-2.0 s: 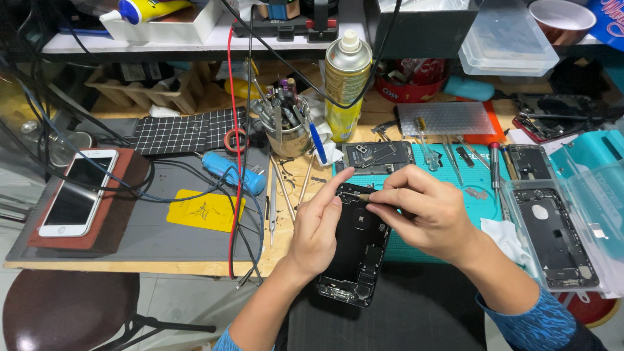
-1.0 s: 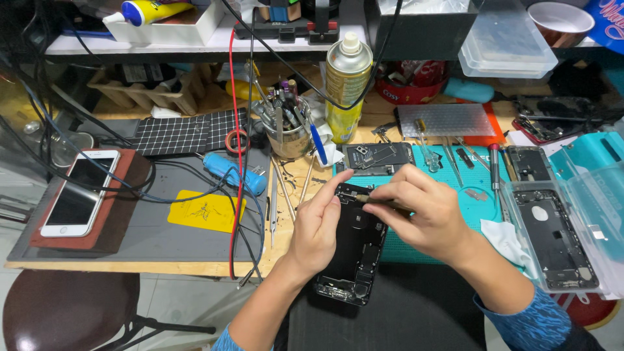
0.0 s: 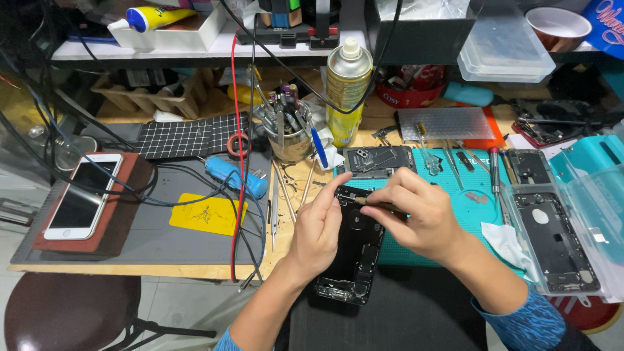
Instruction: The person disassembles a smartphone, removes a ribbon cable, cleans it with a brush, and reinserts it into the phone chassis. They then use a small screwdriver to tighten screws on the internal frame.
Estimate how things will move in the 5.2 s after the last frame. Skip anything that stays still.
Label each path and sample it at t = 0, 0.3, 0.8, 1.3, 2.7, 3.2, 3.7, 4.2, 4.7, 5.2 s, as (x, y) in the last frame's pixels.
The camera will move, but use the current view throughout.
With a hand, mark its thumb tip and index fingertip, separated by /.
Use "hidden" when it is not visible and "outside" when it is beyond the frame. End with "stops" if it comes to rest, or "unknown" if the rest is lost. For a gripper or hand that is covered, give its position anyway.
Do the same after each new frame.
black phone chassis: (351, 246) (350, 245) (339, 215) (330, 209) (353, 214) (358, 223) (348, 236) stops
small brass-coloured screwdriver: (383, 206) (384, 205) (433, 175) (418, 189) (407, 204) (398, 213) (391, 210) stops
left hand: (336, 201)/(347, 174) (336, 200)/(347, 173) (323, 171)/(326, 153) (320, 183)/(313, 152) (350, 214)/(348, 197) (345, 207)/(342, 200) (346, 206)/(350, 197) (348, 209)/(353, 197) (345, 202)/(353, 202) (347, 200)/(354, 203)
right hand: (365, 211)/(372, 198) (365, 209)/(374, 197) (419, 180)/(419, 168) (409, 194)/(408, 185) (399, 211)/(395, 199) (392, 219)/(389, 204) (383, 215)/(379, 201) stops

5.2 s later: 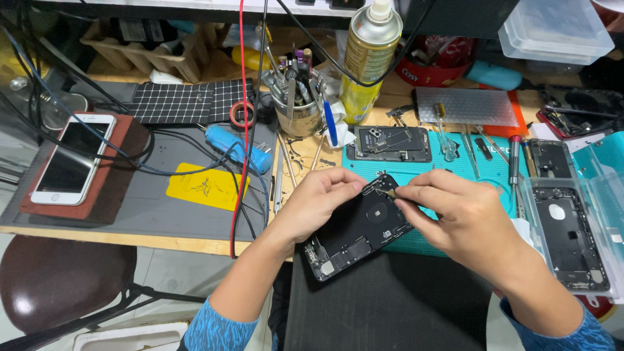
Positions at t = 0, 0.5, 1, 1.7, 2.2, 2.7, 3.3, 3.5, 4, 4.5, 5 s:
black phone chassis: (358, 227) (356, 230) (355, 232) (355, 233) (355, 233) (361, 227) (365, 223) (367, 223) (367, 221) (371, 219) (373, 217)
small brass-coloured screwdriver: (411, 202) (408, 205) (407, 207) (407, 208) (407, 208) (398, 198) (399, 197) (401, 197) (401, 194) (403, 191) (405, 189)
left hand: (358, 186)/(365, 189) (359, 192)/(362, 192) (360, 195)/(361, 196) (361, 199)/(360, 199) (360, 199)/(359, 199) (355, 189)/(357, 189) (354, 186)/(363, 172) (353, 186)/(359, 171) (352, 185)/(361, 169) (355, 184)/(363, 167) (357, 182)/(366, 171)
right hand: (402, 207)/(401, 193) (398, 212)/(399, 199) (398, 215)/(398, 202) (396, 216)/(397, 202) (396, 216)/(395, 202) (388, 205)/(387, 192) (385, 199)/(388, 186) (386, 199)/(388, 183) (382, 199)/(388, 175) (388, 196)/(391, 173) (389, 192)/(395, 168)

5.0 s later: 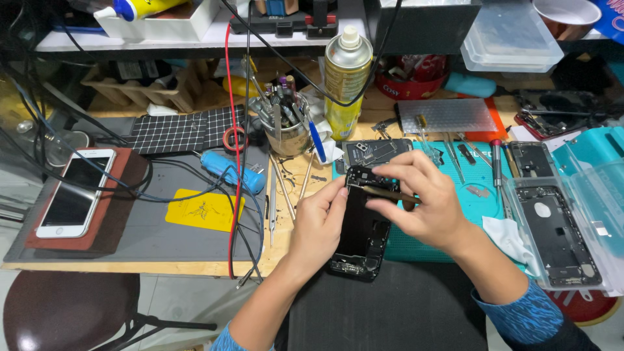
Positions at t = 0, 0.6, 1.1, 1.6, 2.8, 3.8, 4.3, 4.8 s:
black phone chassis: (363, 223) (364, 226) (353, 217) (334, 211) (339, 197) (325, 193) (322, 190) (312, 187)
small brass-coloured screwdriver: (390, 195) (391, 195) (389, 189) (432, 149) (440, 191) (445, 181) (453, 185) (425, 194)
left hand: (345, 191)/(354, 180) (347, 192)/(354, 180) (340, 179)/(342, 170) (327, 172)/(325, 169) (326, 189)/(331, 165) (312, 184)/(316, 158) (309, 181)/(311, 152) (299, 177)/(299, 149)
right hand: (376, 199)/(379, 175) (374, 198)/(381, 183) (377, 194)/(378, 169) (439, 142)/(420, 156) (426, 195)/(421, 187) (433, 183)/(431, 177) (441, 190)/(437, 183) (412, 198)/(409, 192)

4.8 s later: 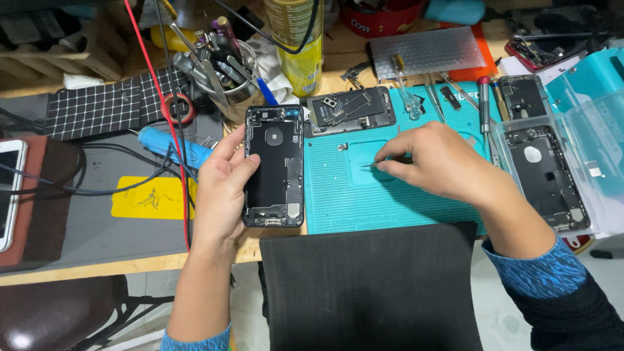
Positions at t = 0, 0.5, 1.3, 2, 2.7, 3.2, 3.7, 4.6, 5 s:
black phone chassis: (274, 167) (277, 168) (280, 170) (292, 156) (291, 153) (275, 156) (270, 160) (268, 164) (286, 168)
small brass-coloured screwdriver: (398, 161) (386, 155) (381, 153) (389, 153) (384, 152) (400, 147) (402, 134) (402, 144) (406, 144)
left hand: (257, 158)/(253, 124) (260, 159)/(259, 125) (264, 160)/(262, 126) (282, 159)/(264, 116) (281, 164)/(258, 115) (261, 160)/(236, 114) (257, 160)/(233, 116) (254, 159)/(257, 150) (276, 166)/(276, 150)
right hand: (384, 167)/(381, 161) (389, 161)/(362, 142) (386, 160)/(358, 144) (387, 162)/(368, 147) (384, 163)/(363, 141) (398, 155)/(392, 150) (385, 141)/(382, 129) (388, 153)/(380, 139) (388, 148)/(380, 138)

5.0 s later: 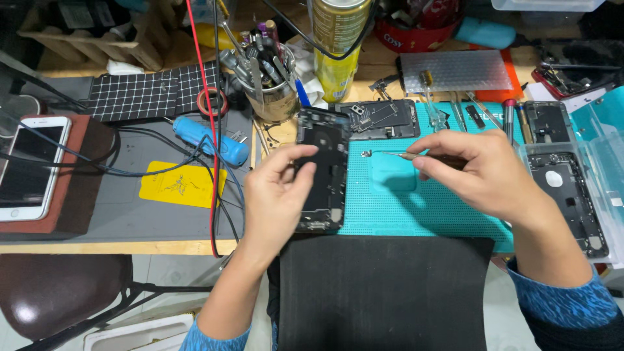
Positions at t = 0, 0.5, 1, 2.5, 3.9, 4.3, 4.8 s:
black phone chassis: (321, 171) (363, 184) (367, 188) (364, 188) (361, 187) (362, 184) (356, 185)
small brass-coloured screwdriver: (435, 159) (413, 180) (414, 183) (418, 181) (410, 180) (409, 178) (408, 174)
left hand: (312, 168)/(313, 153) (357, 190)/(355, 171) (358, 190)/(354, 179) (357, 185)/(351, 177) (356, 183)/(352, 174) (358, 182)/(352, 172) (337, 178)/(327, 145)
right hand: (418, 161)/(410, 151) (402, 182)/(390, 172) (403, 184)/(389, 174) (403, 186)/(392, 170) (400, 188)/(390, 173) (399, 187)/(390, 172) (395, 180)/(393, 163)

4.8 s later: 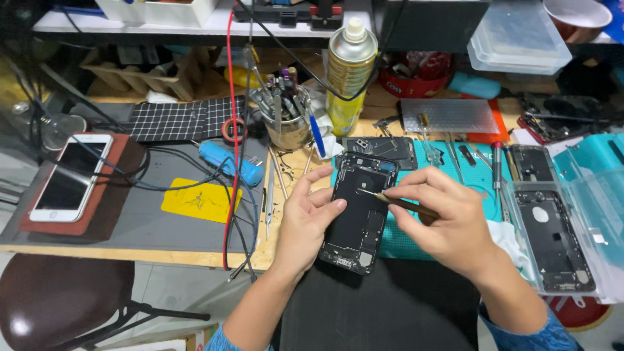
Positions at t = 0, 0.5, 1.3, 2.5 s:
black phone chassis: (358, 213) (359, 214) (360, 213) (285, 205)
small brass-coloured screwdriver: (405, 204) (378, 202) (378, 201) (281, 194)
left hand: (340, 205)/(333, 175) (345, 198)/(354, 181) (349, 197)/(355, 180) (255, 187)/(253, 167)
right hand: (393, 209)/(391, 193) (371, 208)/(370, 199) (368, 207)/(369, 200) (275, 204)/(269, 180)

